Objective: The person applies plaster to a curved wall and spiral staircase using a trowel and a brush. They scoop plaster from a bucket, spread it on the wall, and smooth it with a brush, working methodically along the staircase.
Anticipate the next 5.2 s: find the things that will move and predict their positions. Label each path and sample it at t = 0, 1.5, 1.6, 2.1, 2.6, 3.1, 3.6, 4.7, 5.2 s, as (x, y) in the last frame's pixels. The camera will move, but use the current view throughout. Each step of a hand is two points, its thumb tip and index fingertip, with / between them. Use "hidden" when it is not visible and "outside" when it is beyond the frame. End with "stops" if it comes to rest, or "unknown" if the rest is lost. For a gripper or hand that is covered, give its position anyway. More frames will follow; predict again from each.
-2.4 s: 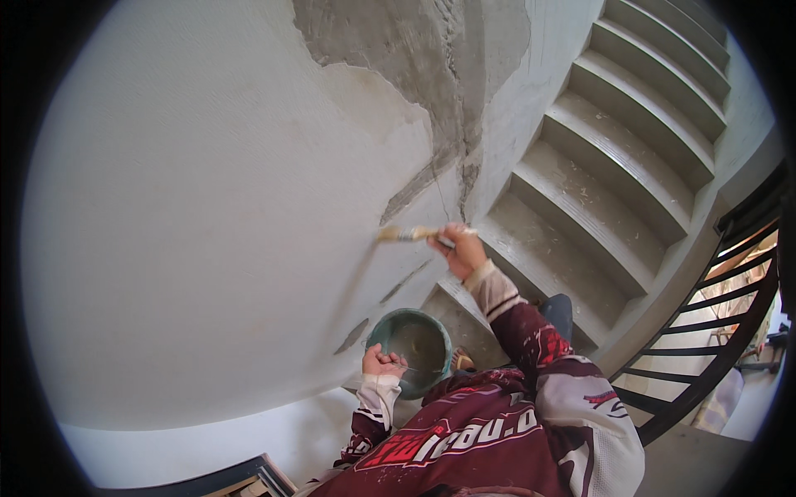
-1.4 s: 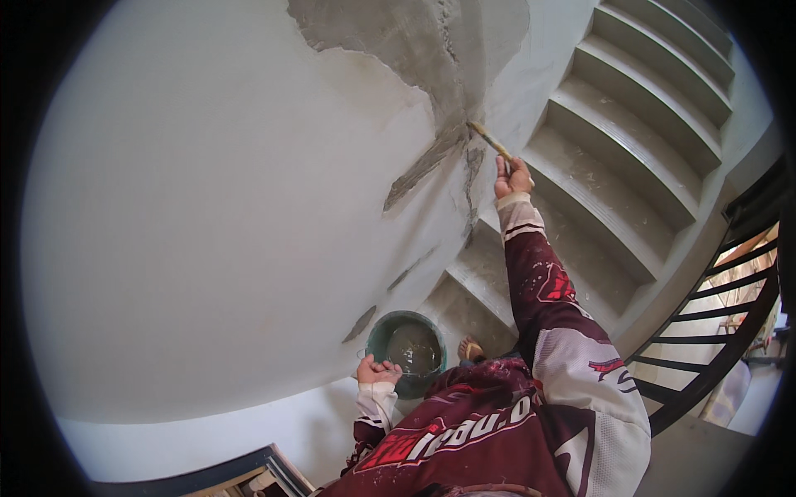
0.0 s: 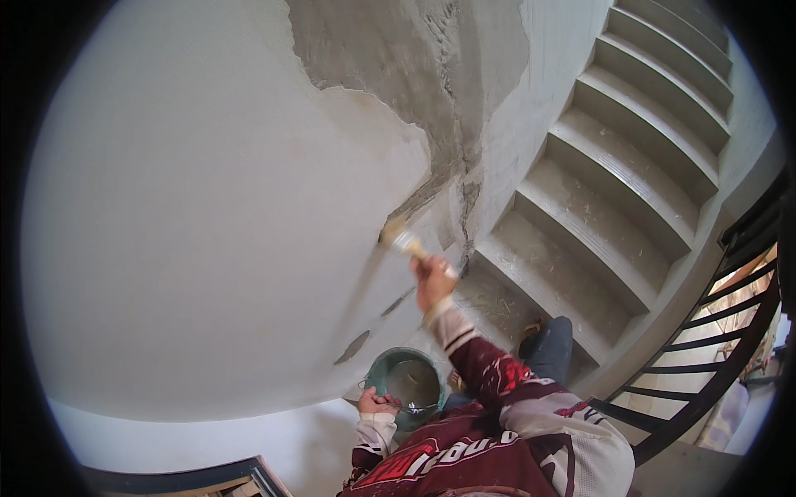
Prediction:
green plastic bucket: (405, 388) (439, 338) (442, 328) (439, 333) (441, 370) (446, 327) (462, 277) (466, 344) (458, 390)
paintbrush with pale handle: (414, 247) (460, 305) (468, 274) (475, 3) hidden (454, 250) (473, 259) hidden hidden
left hand: (373, 388)/(374, 398) (416, 312)/(412, 327) (417, 307)/(413, 322) (390, 340)/(398, 354) (391, 375)/(401, 383) (405, 317)/(410, 331) (421, 254)/(427, 275) (420, 342)/(430, 356) (415, 393)/(430, 403)
right hand: (438, 253)/(439, 254) (461, 301)/(462, 297) (474, 268)/(474, 264) (482, 5)/(484, 2) unknown

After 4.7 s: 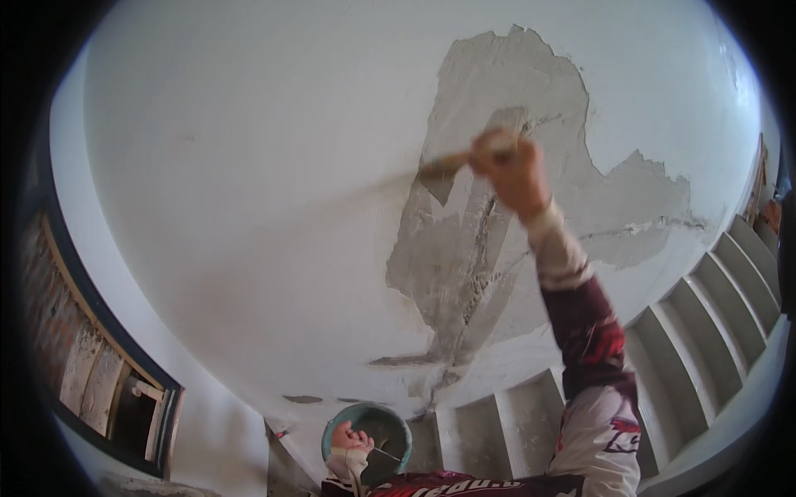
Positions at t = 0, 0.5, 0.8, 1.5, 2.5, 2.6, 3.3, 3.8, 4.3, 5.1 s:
green plastic bucket: (367, 444) (342, 463) (342, 462) (351, 454) (348, 460) (348, 459) (394, 435) (400, 440) (368, 449) (353, 461)
paintbrush with pale handle: (466, 158) (460, 132) (446, 281) (541, 35) (534, 87) (444, 287) (409, 431) (434, 423) (501, 159) (474, 277)
left hand: (347, 422)/(345, 432) (320, 444)/(322, 454) (319, 445)/(320, 456) (321, 445)/(323, 455) (321, 448)/(324, 458) (327, 442)/(329, 452) (380, 411)/(375, 420) (386, 414)/(380, 423) (348, 433)/(348, 439) (324, 449)/(326, 456)
right hand: (468, 158)/(474, 154) (460, 160)/(464, 149) (452, 293)/(452, 284) (534, 40)/(543, 28) (506, 103)/(512, 107) (427, 292)/(424, 289) (407, 430)/(409, 426) (433, 411)/(434, 411) (525, 157)/(525, 152) (487, 291)/(482, 284)

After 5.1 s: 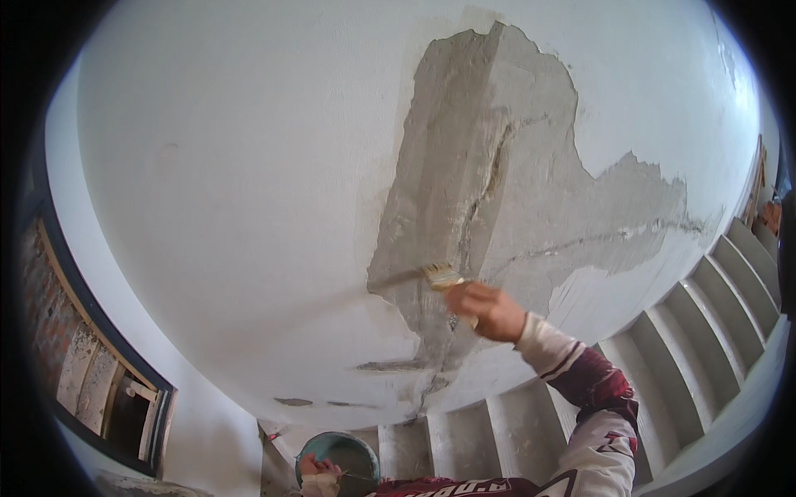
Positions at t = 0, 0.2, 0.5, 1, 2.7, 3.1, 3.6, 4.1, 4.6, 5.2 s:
green plastic bucket: (338, 466) (337, 464) (350, 461) (379, 446) (305, 456) (344, 463) (349, 461) (364, 458) (388, 443) (397, 445)
paintbrush with pale handle: (450, 287) (505, 136) (540, 83) (398, 425) (556, 14) (536, 257) (493, 316) (452, 363) (400, 432) (502, 326)
left hand: (309, 454)/(312, 461) (313, 451)/(314, 460) (329, 442)/(328, 451) (369, 422)/(364, 433) (298, 443)/(297, 450) (312, 445)/(312, 453) (321, 443)/(320, 452) (347, 432)/(343, 440) (376, 415)/(369, 425) (383, 416)/(376, 425)
right hand: (464, 302)/(457, 294) (528, 145)/(522, 139) (550, 112)/(549, 104) (403, 426)/(400, 422) (594, 11)/(603, 24) (544, 254)/(553, 260) (607, 49)/(613, 55) (459, 363)/(463, 366) (402, 432)/(403, 428) (514, 328)/(518, 328)

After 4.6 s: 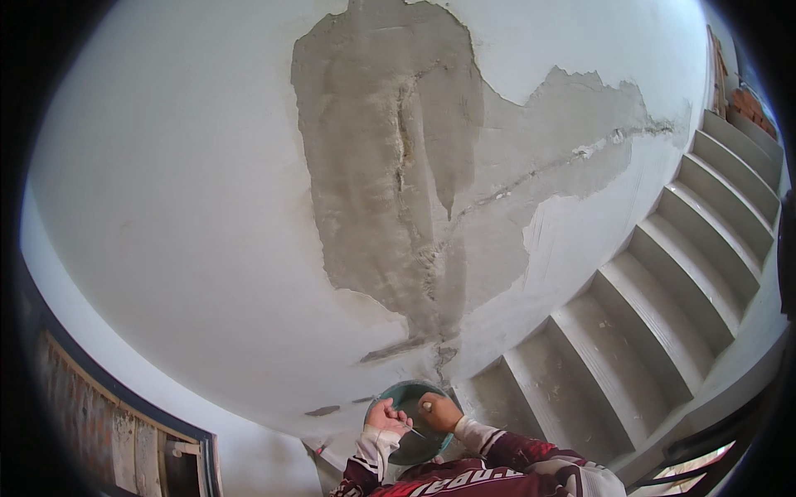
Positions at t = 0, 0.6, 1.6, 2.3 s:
green plastic bucket: (410, 422) (419, 422) (394, 438) (411, 429)
paintbrush with pale handle: (422, 409) (473, 281) (459, 282) (477, 293)
left hand: (392, 398)/(387, 409) (398, 397)/(395, 408) (366, 422)/(366, 430) (389, 409)/(385, 419)
right hand: (424, 408)/(424, 404) (486, 280)/(491, 279) (468, 290)/(472, 287) (479, 299)/(484, 303)

